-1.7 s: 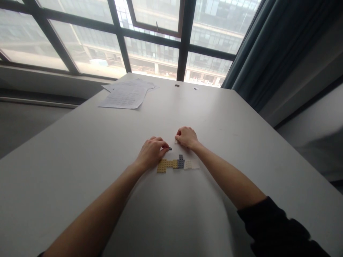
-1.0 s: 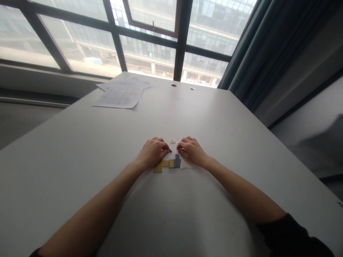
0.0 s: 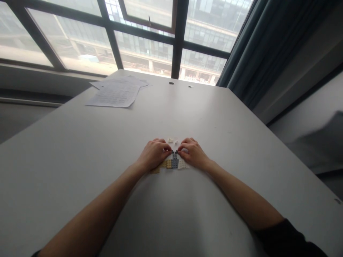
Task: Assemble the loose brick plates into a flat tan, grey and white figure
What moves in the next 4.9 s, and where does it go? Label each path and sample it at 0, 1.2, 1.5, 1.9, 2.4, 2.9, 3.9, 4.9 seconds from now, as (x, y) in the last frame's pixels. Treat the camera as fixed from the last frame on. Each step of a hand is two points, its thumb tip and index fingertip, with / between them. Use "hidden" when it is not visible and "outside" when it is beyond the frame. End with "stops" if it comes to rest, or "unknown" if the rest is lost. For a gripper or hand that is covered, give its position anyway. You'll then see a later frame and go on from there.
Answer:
black square plate: hidden (184, 145) (186, 146) (197, 148) (198, 151) (198, 150) (175, 173) (175, 172)
small white brick: (175, 142) (175, 142) (177, 143) (183, 148) (191, 156) stops
left hand: (171, 151)/(171, 152) (171, 142)/(171, 141) (178, 140)/(175, 141) (188, 151)/(189, 152) (189, 155)/(191, 156) (172, 139)/(171, 140) (159, 173)/(162, 172) (145, 155)/(145, 155)
right hand: (179, 152)/(178, 152) (185, 145)/(183, 143) (188, 146)/(185, 146) (200, 148)/(197, 148) (201, 151)/(198, 151) (200, 151)/(198, 150) (177, 173)/(175, 172) (175, 140)/(173, 140)

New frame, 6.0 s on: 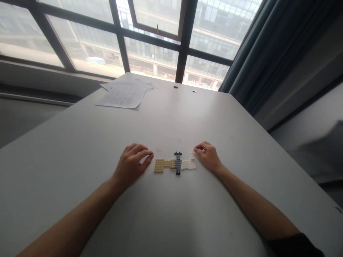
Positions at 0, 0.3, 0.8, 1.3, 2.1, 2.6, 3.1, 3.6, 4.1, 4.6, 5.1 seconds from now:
small white brick: (192, 152) (237, 157) stops
group of white plates: (188, 165) (188, 165) (186, 164) (204, 164) (230, 164) (234, 165) stops
group of grey plates: (178, 163) (178, 163) (178, 163) (178, 163) (178, 163) (178, 163) (179, 166) (195, 164) (210, 163) (224, 162) (228, 164)
left hand: (152, 155)/(152, 156) (151, 154)/(151, 154) (151, 155)/(151, 155) (151, 156)/(152, 156) (153, 157)/(153, 156) (157, 168)/(162, 147) (170, 191)/(187, 162) (190, 174)/(200, 154) (233, 173)/(231, 155) (226, 179)/(228, 160) (231, 184)/(234, 162)
right hand: (196, 149)/(195, 150) (205, 156)/(202, 154) (191, 191)/(185, 161) unknown

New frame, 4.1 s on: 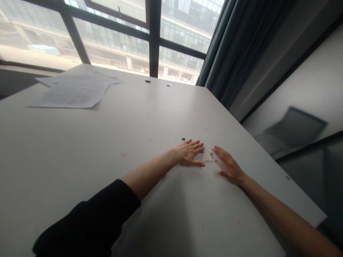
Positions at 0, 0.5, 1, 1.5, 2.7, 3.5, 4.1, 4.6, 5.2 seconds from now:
black square plate: (152, 175) (152, 175) (152, 175) (152, 175) (152, 175) (202, 165) stops
small black brick: (183, 139) (183, 139) (183, 139) (184, 140) (195, 149) (195, 149) (194, 146) (191, 145) (193, 147)
group of grey plates: (184, 160) (198, 157) stops
left hand: (205, 166)/(205, 148) (199, 174)/(202, 154) (203, 177)/(207, 155) (185, 147)/(186, 137) (141, 153)/(144, 141) (129, 164)/(132, 158) stops
right hand: (218, 174)/(214, 150) (216, 173)/(212, 150) (215, 172)/(212, 151) (216, 170)/(214, 149) (189, 172)/(185, 165) (203, 168)/(201, 167) (194, 145)/(193, 146) (192, 143)/(190, 143) (191, 144)/(195, 146)

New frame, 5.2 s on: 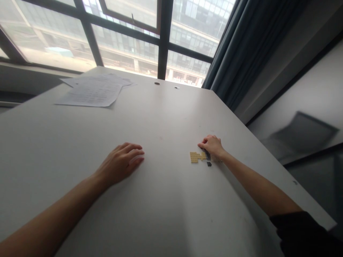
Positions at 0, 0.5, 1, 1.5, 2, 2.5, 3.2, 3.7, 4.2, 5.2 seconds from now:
group of grey plates: (207, 155) (207, 155) (207, 155) (207, 155) (206, 157) (117, 165) (83, 170) (67, 157) stops
group of tan plates: (197, 157) (197, 157) (197, 157) (197, 157) (197, 157) (114, 171) (82, 183) (88, 169) (87, 161) (60, 166)
left hand: (142, 159)/(144, 156) (139, 155)/(140, 148) (77, 235)/(120, 158) (137, 245)/(158, 185) (120, 174)/(125, 167) (125, 186)/(117, 151) (81, 165)/(77, 140) (102, 178)/(95, 147) (101, 159)/(97, 148) (33, 190)/(21, 115)
right hand: (199, 144)/(202, 146) (209, 137)/(209, 137) (203, 184)/(208, 140) (187, 234)/(166, 187) (200, 169)/(202, 147) (120, 173)/(112, 155) (80, 187)/(88, 151) (114, 174)/(118, 150) (103, 157)/(103, 145) (224, 148)/(207, 124)

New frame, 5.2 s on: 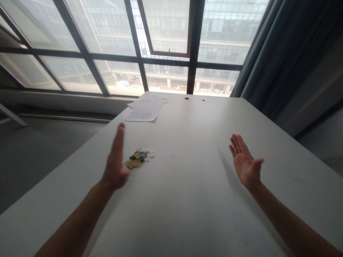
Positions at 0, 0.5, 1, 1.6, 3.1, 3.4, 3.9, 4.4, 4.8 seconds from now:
group of grey plates: (143, 153) (143, 153) (149, 154) (194, 158) (194, 148) stops
group of tan plates: (134, 161) (134, 161) (158, 160) (186, 158) (188, 147) stops
right hand: (260, 162)/(239, 136) (215, 233)/(200, 185) (206, 191)/(202, 175) (187, 170)/(191, 149) (190, 162)/(196, 144) (196, 158)/(197, 149) (196, 156)/(198, 158) (189, 168)/(186, 160) (187, 169)/(184, 158)

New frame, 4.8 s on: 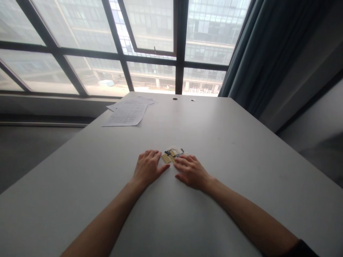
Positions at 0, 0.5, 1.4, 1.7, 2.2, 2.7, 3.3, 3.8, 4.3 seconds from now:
narrow tan plate: (173, 160) (173, 163) (177, 175) (176, 175) (172, 176) (165, 180) stops
narrow tan plate: hidden hidden hidden hidden hidden (168, 157) (168, 157) (169, 152) (175, 174)
left hand: (168, 164)/(164, 154) (174, 170)/(172, 157) (175, 183)/(175, 169) (175, 182)/(175, 169) (173, 183)/(172, 169) (166, 190)/(167, 173) stops
right hand: (176, 177)/(172, 165) (180, 163)/(173, 168) (174, 182)/(180, 181) (175, 182)/(173, 182) (176, 181)/(170, 184) (181, 169)/(177, 161) (171, 161)/(164, 153) (170, 153)/(165, 148) (175, 183)/(172, 168)

